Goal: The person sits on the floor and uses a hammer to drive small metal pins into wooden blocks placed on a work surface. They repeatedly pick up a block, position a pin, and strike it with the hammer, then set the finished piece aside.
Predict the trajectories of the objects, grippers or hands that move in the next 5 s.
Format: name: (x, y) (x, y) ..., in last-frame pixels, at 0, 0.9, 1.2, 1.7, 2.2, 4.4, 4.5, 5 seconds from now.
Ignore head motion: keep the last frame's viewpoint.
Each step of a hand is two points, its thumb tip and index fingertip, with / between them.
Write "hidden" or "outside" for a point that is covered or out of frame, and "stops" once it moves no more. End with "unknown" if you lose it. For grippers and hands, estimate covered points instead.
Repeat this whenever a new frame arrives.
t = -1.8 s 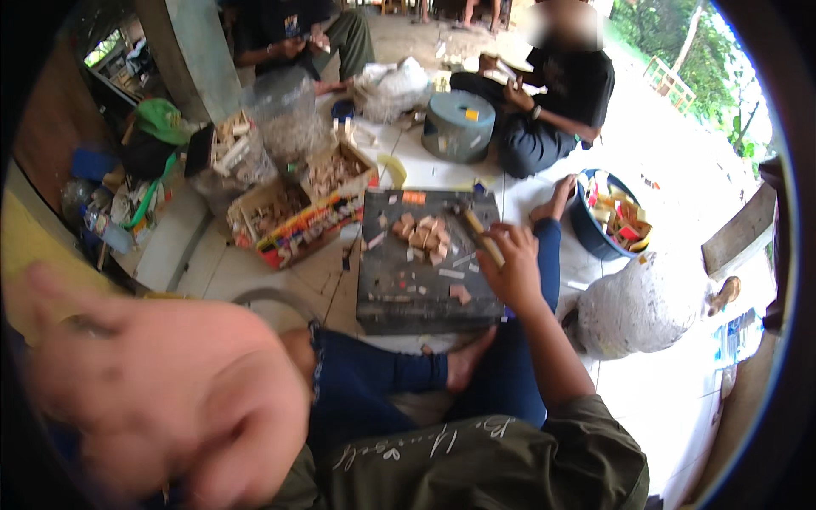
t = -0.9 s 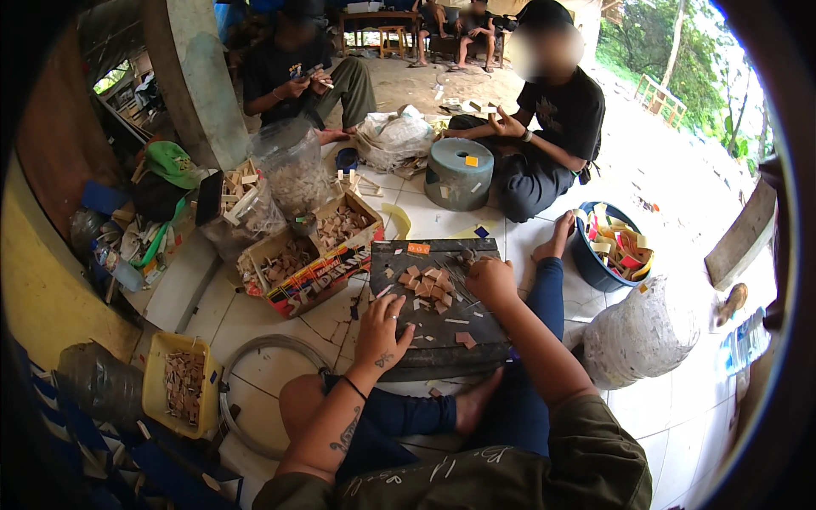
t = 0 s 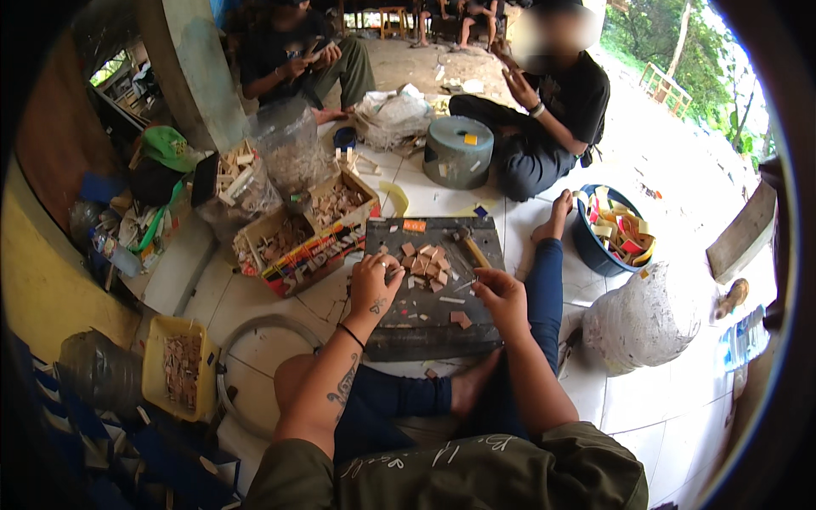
wooden-handled hammer: (482, 260) (482, 260) (482, 260) (482, 260) (482, 260) (477, 337) (470, 344) (468, 340)
small wooden block: (394, 269) (425, 322) (428, 328) (428, 329) (429, 327) (426, 319) stops
thin metal pin: (465, 284) (440, 324) (439, 325) (433, 326) (432, 325) (428, 315) stops
left hand: (400, 274)/(395, 265) (425, 328)/(423, 320) (427, 333)/(424, 326) (429, 332)/(424, 329) (429, 331)/(425, 326) (428, 323)/(423, 325) stops
right hand: (472, 286)/(474, 272) (448, 318)/(450, 307) (442, 317)/(445, 309) (436, 321)/(438, 313) (433, 321)/(435, 314) (524, 380)/(512, 349) stops

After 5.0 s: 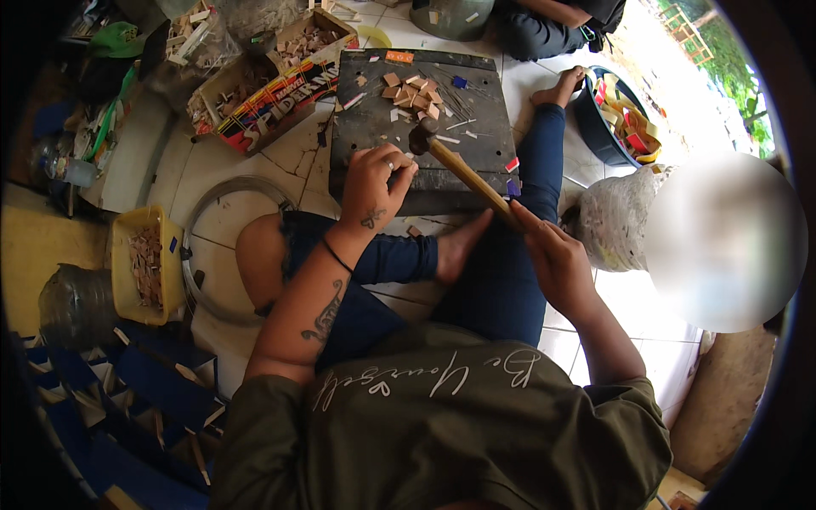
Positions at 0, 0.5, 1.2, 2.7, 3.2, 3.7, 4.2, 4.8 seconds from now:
wooden-handled hammer: (473, 180) (501, 170) (482, 189) (488, 194) (519, 162) (486, 167) (468, 172) (487, 166)
small wooden block: (412, 161) (413, 169) (387, 173) (389, 180) (399, 160) (414, 160) stops
thin metal pin: (414, 156) (422, 168) (401, 159) (407, 173) (408, 156) hidden hidden hidden
left hand: (414, 167)/(409, 170) (413, 177)/(408, 168) (390, 185)/(387, 173) (388, 186)/(388, 180) (405, 166)/(402, 149) (417, 163)/(411, 163) stops
right hand: (531, 240)/(520, 197) (535, 238)/(532, 204) (513, 247)/(511, 212) (504, 256)/(498, 219) (532, 236)/(522, 210) (518, 246)/(516, 199) (518, 247)/(509, 194) (522, 244)/(512, 193)

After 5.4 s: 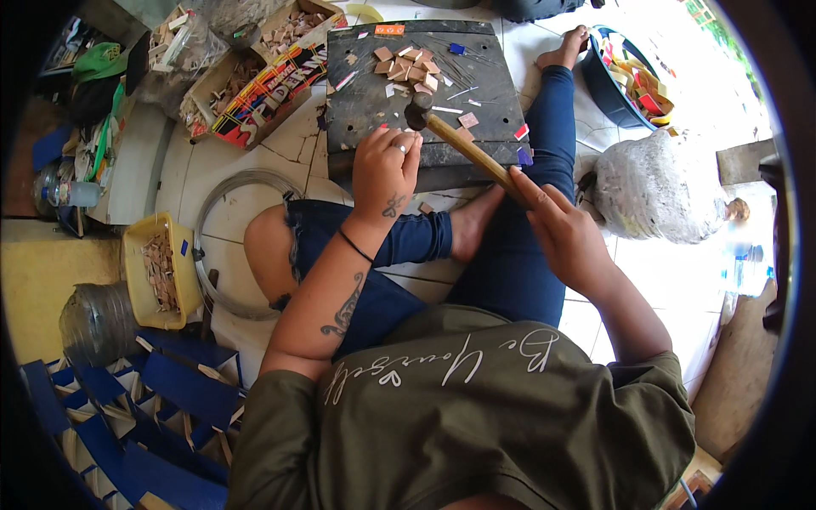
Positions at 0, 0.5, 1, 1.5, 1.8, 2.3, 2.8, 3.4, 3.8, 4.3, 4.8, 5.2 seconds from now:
wooden-handled hammer: (474, 154) (469, 157) (506, 87) (508, 98) (508, 98) (508, 98) (508, 98) (508, 98) (508, 98) (508, 98) (508, 98) (505, 89)
small wooden block: hidden hidden hidden hidden hidden (384, 60) (416, 152) (417, 149) (417, 149) (417, 148) (415, 141) (415, 138)
thin metal pin: hidden hidden hidden hidden hidden (464, 91) (439, 119) (419, 143) (419, 144) (419, 143) (415, 136) (417, 133)
left hand: (420, 138)/(414, 144) (421, 141)/(415, 142) (310, 154)/(310, 156) (132, 267)/(144, 266) (203, 160)/(188, 150) (382, 79)/(381, 66) (413, 154)/(409, 145) (417, 155)/(409, 148) (417, 154)/(409, 148) (418, 155)/(408, 147) (419, 147)/(410, 143) (418, 140)/(410, 143)
right hand: (533, 219)/(517, 163) (534, 215)/(516, 164) (524, 129)/(528, 98) (464, 81)/(473, 73) (468, 68)/(473, 72) (479, 73)/(474, 76) (439, 126)/(442, 118) (423, 137)/(424, 125) (421, 139)/(423, 128) (422, 136)/(424, 127) (417, 134)/(419, 128) (511, 120)/(515, 93)

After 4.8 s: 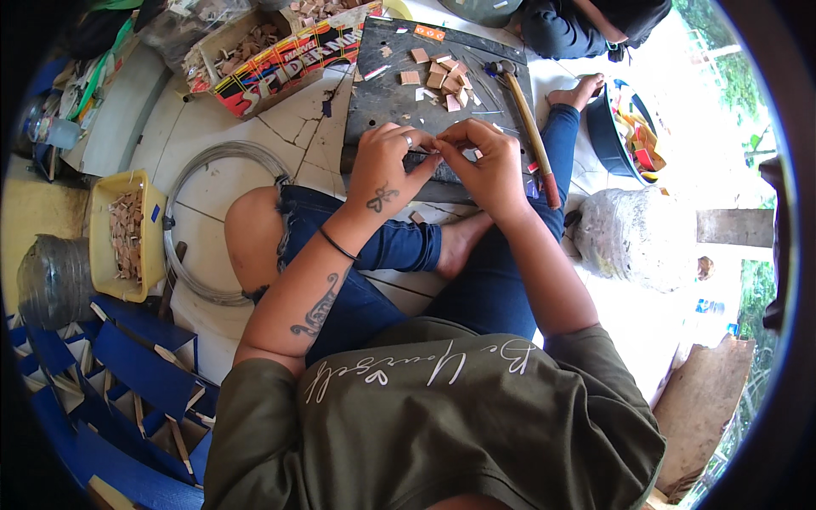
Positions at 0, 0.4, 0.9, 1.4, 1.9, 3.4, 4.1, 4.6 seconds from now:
wooden-handled hammer: (532, 131) (526, 120) (512, 164) (503, 185) (501, 185) (546, 152) stops
small wooden block: (433, 152) (436, 148) (435, 147) (433, 146) (433, 146) (449, 205) stops
thin metal pin: (436, 147) (438, 144) (438, 143) (436, 140) (436, 141) (456, 198) (454, 205) (452, 202)
left hand: (436, 159)/(428, 153) (438, 151)/(430, 152) (437, 153)/(430, 155) (436, 153)/(428, 156) (436, 153)/(424, 157) (453, 208)/(455, 227) (444, 212)/(442, 242) (442, 209)/(441, 239)
right hand: (440, 146)/(444, 140) (523, 151)/(533, 126) (537, 228)/(536, 183) (535, 248)/(538, 198) (529, 249)/(533, 201) (460, 193)/(455, 192) (465, 194)/(452, 204) (462, 194)/(452, 205)

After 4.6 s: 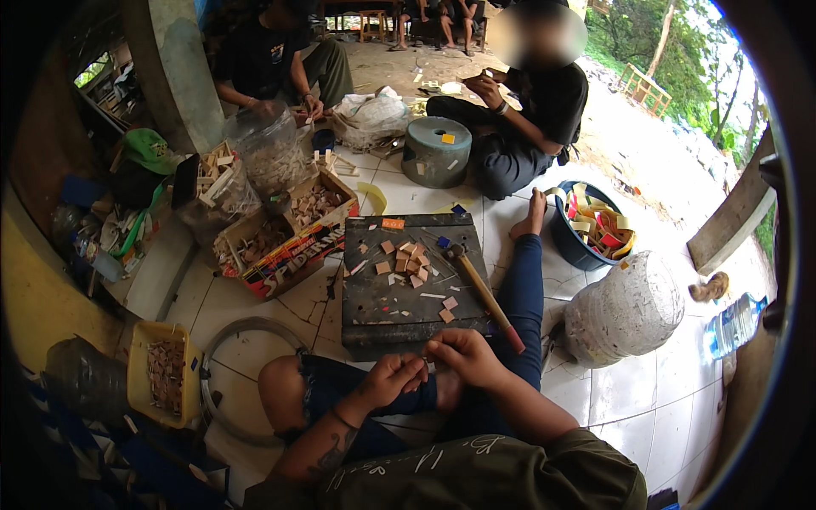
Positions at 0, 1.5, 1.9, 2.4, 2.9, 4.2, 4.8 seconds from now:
wooden-handled hammer: (486, 296) (465, 305) (448, 313) (445, 310) (448, 307) (459, 319) (446, 327)
small wooden block: (422, 358) (401, 304) (403, 306) (403, 306) (403, 306) (401, 310) (394, 318)
thin metal pin: (425, 353) (403, 300) hidden hidden hidden (407, 311) (401, 313)
left hand: (418, 359)/(424, 381) (402, 306)/(399, 305) (404, 307)/(400, 309) (404, 306)/(399, 311) (404, 306)/(398, 311) (402, 315)/(400, 308) (395, 324)/(393, 320)
right hand: (429, 346)/(426, 355) (495, 352)/(490, 326) (494, 362)/(480, 326) (494, 356)/(478, 321) (494, 358)/(477, 324) (490, 360)/(483, 331) (480, 368)/(470, 337)

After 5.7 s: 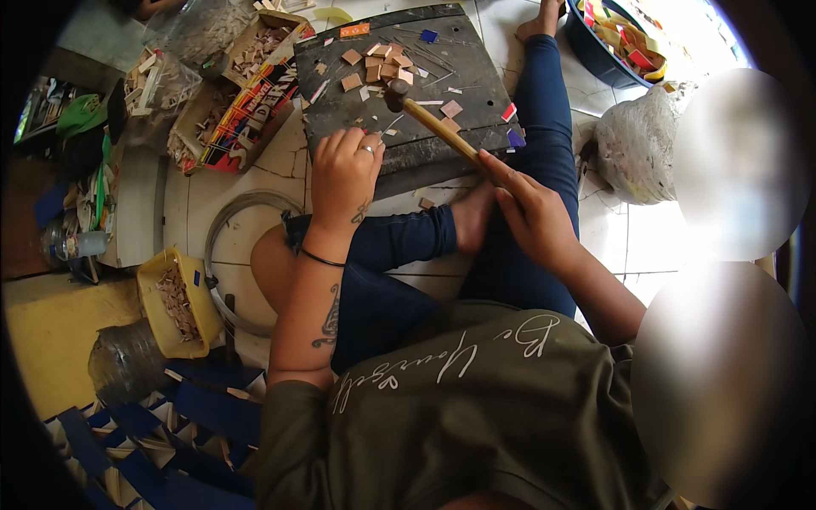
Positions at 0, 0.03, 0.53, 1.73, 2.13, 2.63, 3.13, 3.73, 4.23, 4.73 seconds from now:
wooden-handled hammer: (446, 134) (444, 134) (446, 137) (452, 138) (475, 121) (484, 130) (463, 137) (458, 148) (456, 152) (452, 153)
small wooden block: (380, 140) (379, 139) (379, 137) (381, 137) (384, 140) (407, 139) stops
left hand: (382, 147)/(377, 140) (381, 146)/(377, 139) (381, 147)/(376, 141) (380, 148)/(377, 142) (391, 142)/(389, 131) (410, 138)/(405, 140) (404, 136)/(397, 141) stops
right hand: (505, 196)/(485, 152) (504, 198)/(484, 153) (501, 196)/(478, 151) (510, 193)/(489, 153) (520, 184)/(507, 138) (536, 198)/(521, 153) (536, 207)/(513, 157) (534, 209)/(507, 163) stops

